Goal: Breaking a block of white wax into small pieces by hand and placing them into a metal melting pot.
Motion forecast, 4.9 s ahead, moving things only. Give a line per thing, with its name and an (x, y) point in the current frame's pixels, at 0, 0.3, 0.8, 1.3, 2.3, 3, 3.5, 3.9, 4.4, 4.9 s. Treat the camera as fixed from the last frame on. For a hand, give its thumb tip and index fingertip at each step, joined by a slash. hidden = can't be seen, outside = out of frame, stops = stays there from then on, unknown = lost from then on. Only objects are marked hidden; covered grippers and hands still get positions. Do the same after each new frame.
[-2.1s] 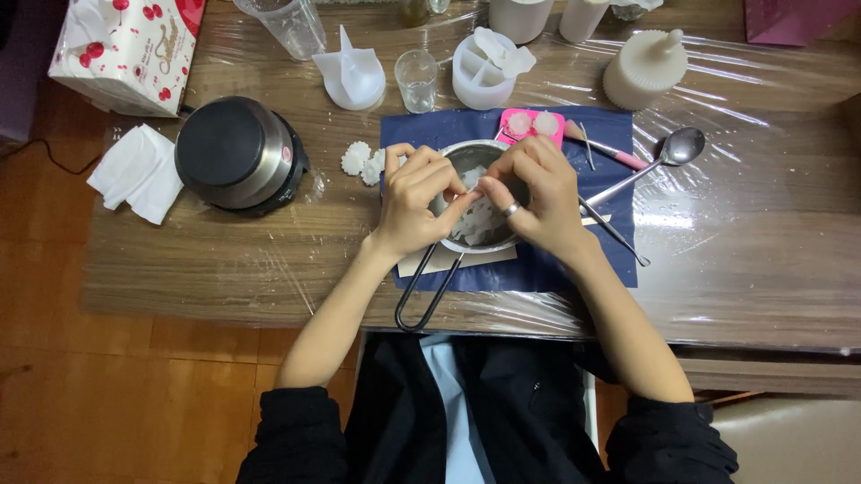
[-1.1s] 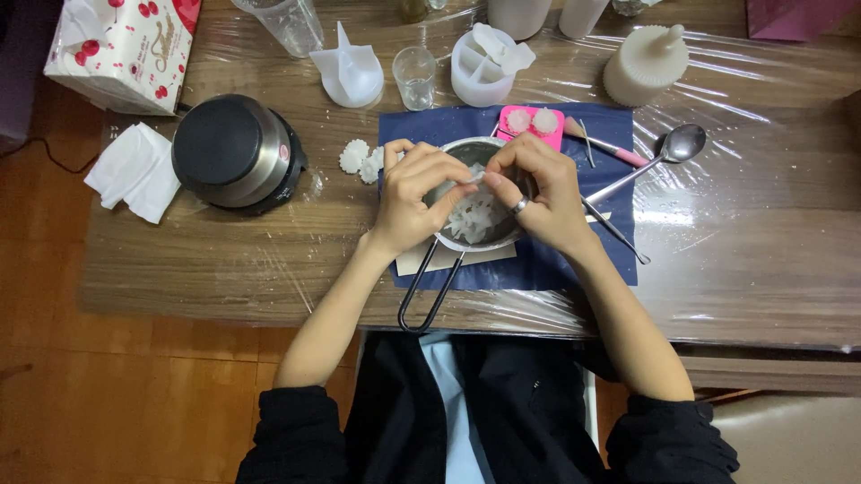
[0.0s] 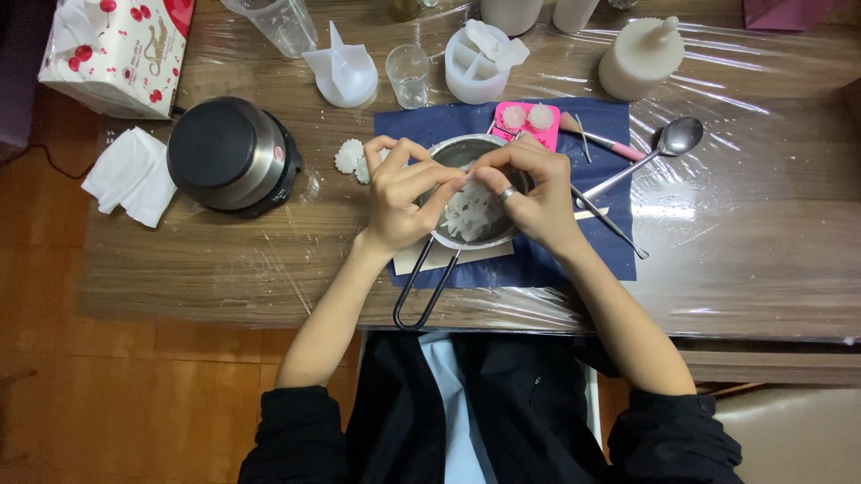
white wax piece: (470, 175) (468, 181) (467, 178) (466, 185) (472, 172) (470, 179) (466, 182) (466, 186) (447, 176) (463, 180)
left hand: (465, 177)/(466, 182) (456, 175)/(466, 185) (469, 184)/(465, 181) (471, 186)/(461, 198) (470, 189)/(470, 184) (470, 185)/(467, 173) (470, 185)/(462, 178) (468, 184)/(459, 191) (454, 165)/(444, 191) (461, 180)/(453, 193)
right hand: (473, 167)/(475, 172) (468, 178)/(470, 178) (466, 185)/(469, 156) (470, 178)/(469, 183) (507, 175)/(488, 174) (478, 173)/(479, 173) (469, 177)/(472, 174) (472, 183)/(486, 179) (478, 187)/(490, 184) (466, 189)/(465, 168)

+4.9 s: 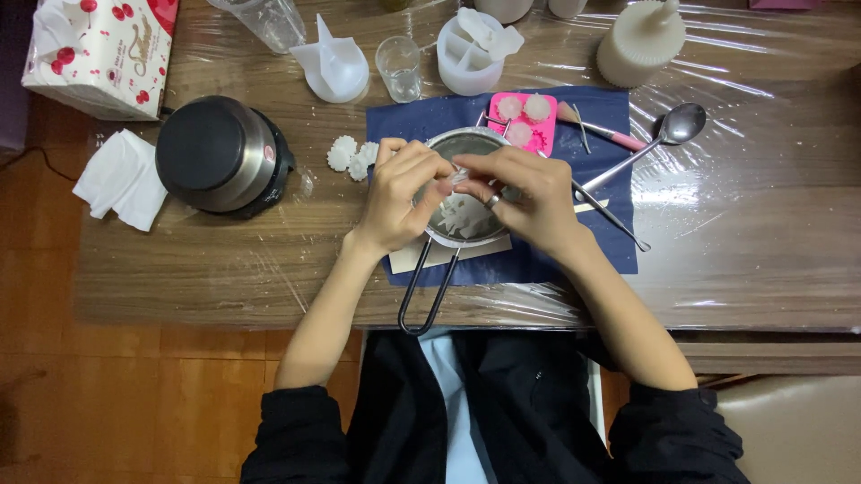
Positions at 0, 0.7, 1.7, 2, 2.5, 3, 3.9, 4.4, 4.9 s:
left hand: (455, 176)/(448, 189) (466, 186)/(456, 202) (445, 175)/(448, 200) (457, 176)/(458, 192) (459, 171)/(433, 200) (454, 180)/(428, 213) (465, 183)/(444, 201) (449, 174)/(434, 202) (447, 162)/(449, 165)
right hand: (460, 185)/(459, 163) (461, 187)/(474, 189) (473, 182)/(470, 184) (460, 185)/(461, 170) (460, 179)/(465, 184) (460, 194)/(467, 208) (471, 189)/(479, 195) (482, 173)/(480, 173) (483, 162)/(492, 168)

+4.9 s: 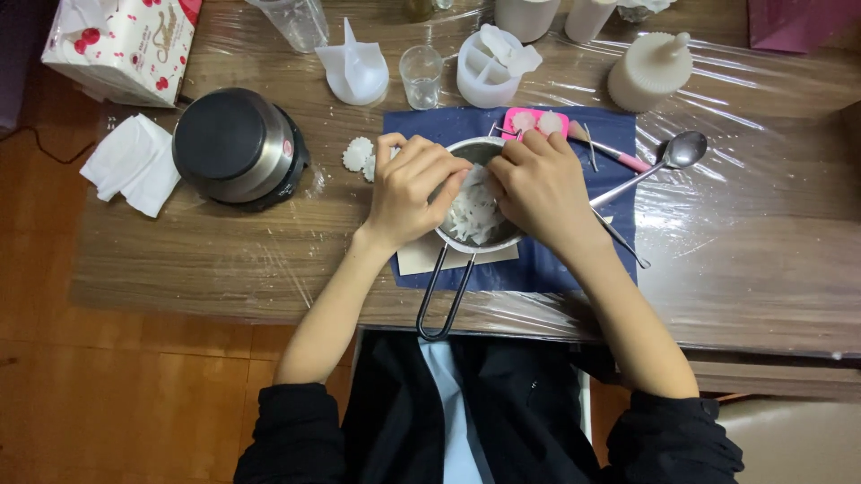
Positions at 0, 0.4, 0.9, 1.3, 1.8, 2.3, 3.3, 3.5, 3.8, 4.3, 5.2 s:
white wax piece: hidden (480, 173) (478, 179) (481, 180) (485, 187) (483, 180) (477, 187) (478, 192) (477, 188) (473, 179) (472, 174)
left hand: (466, 168)/(468, 171) (470, 174)/(471, 165) (476, 181)/(474, 167) (480, 185)/(476, 172) (485, 190)/(480, 182) (477, 181)/(469, 175) (483, 190)/(476, 184) (475, 190)/(478, 200) (471, 183)/(474, 197) (476, 182)/(472, 178) (475, 177)/(474, 171)
right hand: (496, 172)/(504, 178) (489, 185)/(492, 175) (476, 189)/(485, 176) (476, 191)/(484, 185) (491, 175)/(493, 196) (491, 174)/(496, 176) (484, 185)/(489, 190) (483, 182)/(489, 190) (482, 176)/(488, 187) (477, 185)/(487, 189) (480, 173)/(481, 173)

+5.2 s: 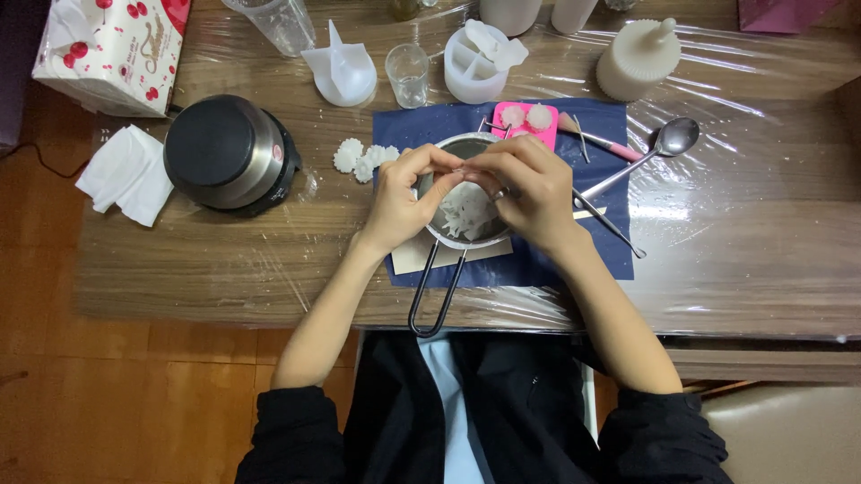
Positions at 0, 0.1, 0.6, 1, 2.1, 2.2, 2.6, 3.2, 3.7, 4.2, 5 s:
white wax piece: (460, 169) (460, 170) (462, 172) (462, 182) (468, 167) (467, 168) (466, 173) (459, 177) (462, 174) (465, 186) (458, 174)
left hand: (464, 173)/(462, 166) (464, 175)/(466, 169) (461, 170)/(463, 175) (464, 175)/(455, 197) (461, 169)/(472, 155) (462, 173)/(470, 157) (462, 173)/(464, 174) (452, 168)/(453, 185) (463, 174)/(457, 186) (468, 183)/(447, 204) (452, 164)/(443, 188)
right hand: (469, 168)/(469, 168) (469, 169)/(472, 164) (465, 177)/(466, 168) (461, 179)/(470, 183) (471, 163)/(479, 167) (471, 164)/(479, 164) (466, 170)/(474, 175) (460, 183)/(466, 168) (467, 174)/(469, 175) (475, 187)/(482, 204) (471, 176)/(466, 179)

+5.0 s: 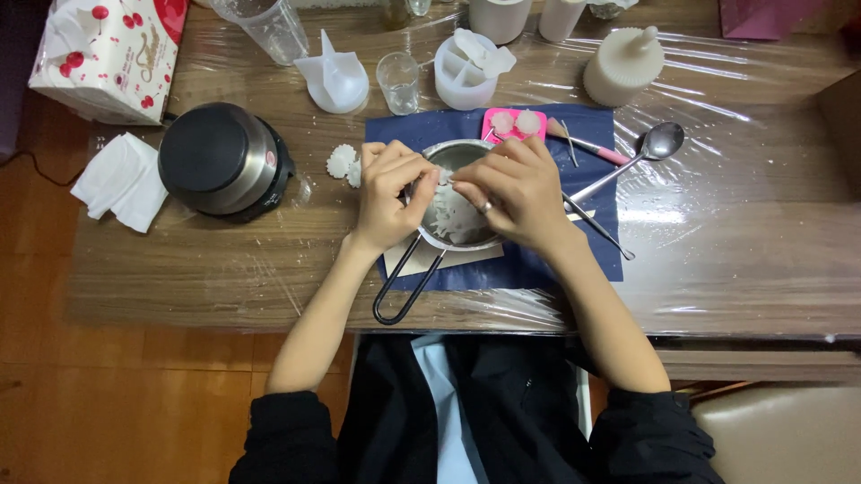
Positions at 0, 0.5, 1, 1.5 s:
left hand: (440, 168)/(433, 192) (438, 181)/(436, 187) (442, 167)/(428, 190) (458, 182)/(436, 179)

